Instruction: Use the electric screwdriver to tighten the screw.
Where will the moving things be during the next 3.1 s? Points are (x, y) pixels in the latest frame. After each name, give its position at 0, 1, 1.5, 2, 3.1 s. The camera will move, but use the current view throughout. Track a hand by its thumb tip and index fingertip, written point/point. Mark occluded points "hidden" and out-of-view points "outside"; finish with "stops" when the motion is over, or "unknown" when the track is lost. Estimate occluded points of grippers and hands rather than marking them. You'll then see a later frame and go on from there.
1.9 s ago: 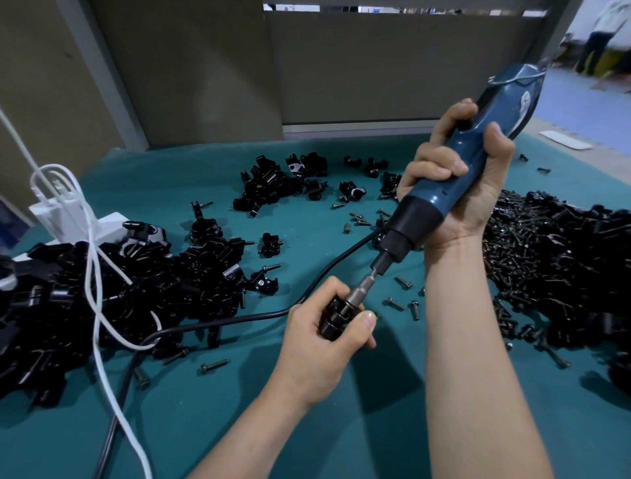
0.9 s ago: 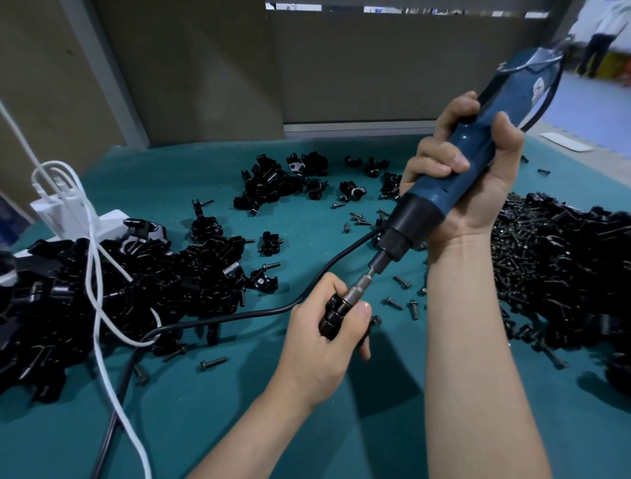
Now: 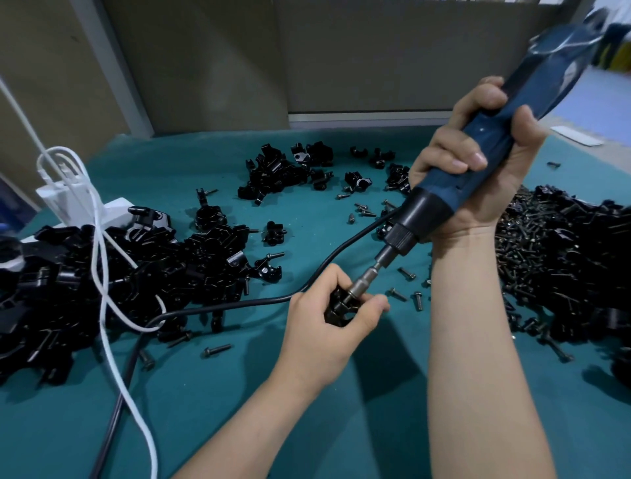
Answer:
blue electric screwdriver: (475, 158) (469, 156) (479, 163) (488, 168) (463, 157)
black plastic clamp with screws: (341, 306) (330, 298) (370, 343) (327, 310) (324, 304)
left hand: (388, 298)/(355, 308) (358, 286)/(343, 302) (395, 313)/(385, 326) (345, 276)/(349, 297) (340, 268)/(343, 295)
right hand: (495, 105)/(471, 84) (480, 104)/(462, 83) unknown

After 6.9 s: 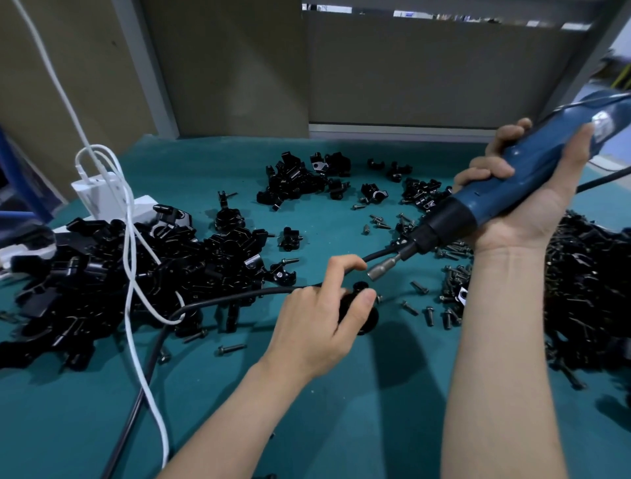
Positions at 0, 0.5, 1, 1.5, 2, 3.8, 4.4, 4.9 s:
blue electric screwdriver: hidden hidden (502, 179) (487, 180) (474, 183) hidden (472, 185) (474, 187)
black plastic clamp with screws: (359, 308) (358, 300) (348, 298) (351, 302) (345, 300) hidden (346, 300) (345, 300)
left hand: (369, 287)/(363, 265) (382, 292)/(363, 273) (380, 296)/(354, 299) (390, 315)/(356, 305) (380, 302)/(354, 311) unknown

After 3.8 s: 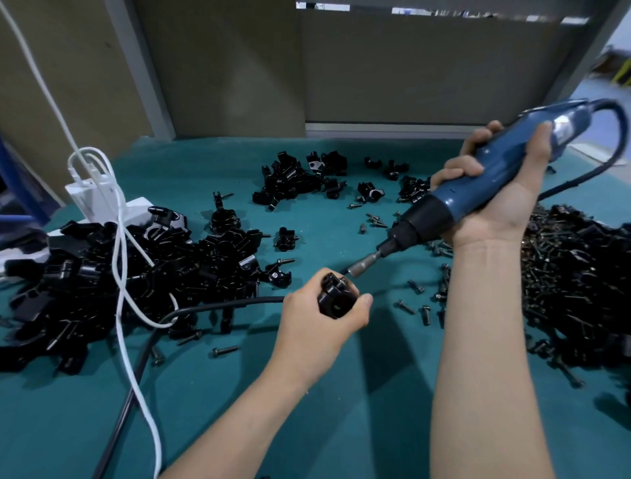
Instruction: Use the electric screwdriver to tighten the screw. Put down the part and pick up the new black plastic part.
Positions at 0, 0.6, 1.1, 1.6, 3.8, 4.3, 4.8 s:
blue electric screwdriver: hidden (465, 182) (467, 184) (459, 186) hidden hidden (394, 232)

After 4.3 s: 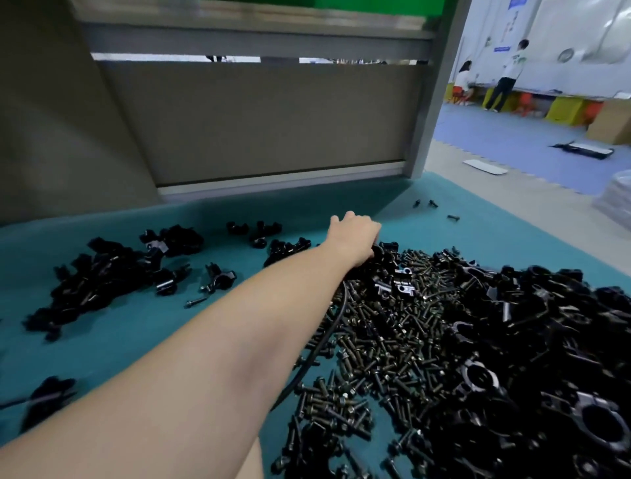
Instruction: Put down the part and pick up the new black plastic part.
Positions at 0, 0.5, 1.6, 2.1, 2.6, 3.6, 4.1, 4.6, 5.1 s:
blue electric screwdriver: hidden (225, 355) (171, 409) stops
black plastic clamp piece: hidden hidden (51, 360) outside outside outside outside outside outside
small black plastic clamp half: hidden hidden (137, 319) outside outside outside outside outside outside
left hand: (371, 246)/(368, 237) (210, 218)/(191, 213) (102, 340)/(96, 335) outside outside outside outside outside outside

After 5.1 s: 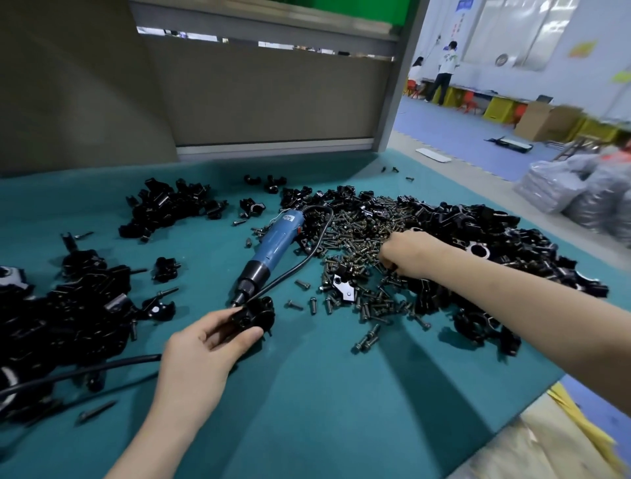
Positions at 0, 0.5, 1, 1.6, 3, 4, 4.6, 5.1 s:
blue electric screwdriver: (270, 251) (270, 251) (270, 251) (270, 251) (270, 251) (270, 251) (270, 249) (309, 209)
black plastic clamp piece: (253, 316) (253, 316) (256, 319) (258, 320) (252, 329) (246, 326) (213, 331) (213, 335)
small black plastic clamp half: (263, 312) (264, 312) (265, 314) (268, 316) (267, 327) (252, 318) (215, 322) (215, 326)
metal screw: hidden hidden (258, 292) (269, 300) hidden hidden hidden hidden
left hand: (260, 333)/(253, 313) (262, 332)/(252, 312) (264, 335)/(255, 311) (266, 335)/(257, 311) (270, 336)/(268, 319) (274, 321)/(258, 289) (239, 308)/(220, 316) (242, 315)/(227, 324)
right hand: (402, 258)/(392, 261) (397, 258)/(398, 262) (271, 294)/(265, 285) (273, 297)/(266, 288) (237, 317)/(248, 307) (237, 311)/(237, 315) (252, 237)/(284, 247) (296, 185)/(290, 196)

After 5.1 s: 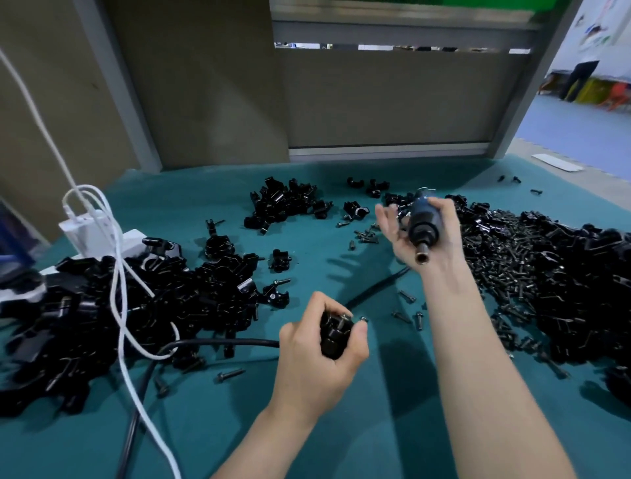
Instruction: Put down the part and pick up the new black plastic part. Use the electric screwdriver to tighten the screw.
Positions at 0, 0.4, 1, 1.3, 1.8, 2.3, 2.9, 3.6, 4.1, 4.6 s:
blue electric screwdriver: (424, 219) (434, 195) (429, 186) (420, 183) (421, 180) (418, 184) (413, 194) (433, 195) (467, 195) (434, 183)
black plastic clamp piece: (335, 334) (322, 321) (327, 325) (330, 327) (331, 327) (341, 333) (340, 331) (348, 354) (329, 339) (331, 340)
small black plastic clamp half: (338, 326) (325, 315) (331, 318) (334, 321) (334, 321) (344, 326) (343, 325) (357, 344) (335, 332) (337, 334)
left hand: (366, 321)/(347, 326) (348, 310)/(332, 316) (357, 318)/(334, 318) (359, 318)/(332, 324) (362, 320)/(338, 330) (370, 327)/(345, 327) (371, 328)/(339, 325) (371, 318)/(371, 334) (350, 308)/(344, 320) (343, 306)/(347, 338)
right hand: (417, 194)/(404, 204) (432, 148)/(415, 162) (421, 143)/(412, 157) (406, 144)/(394, 160) (410, 142)/(403, 152) (399, 150)/(399, 165) (395, 160)/(399, 171) (445, 160)/(423, 149) (481, 162)/(463, 151) (435, 155)/(418, 146)

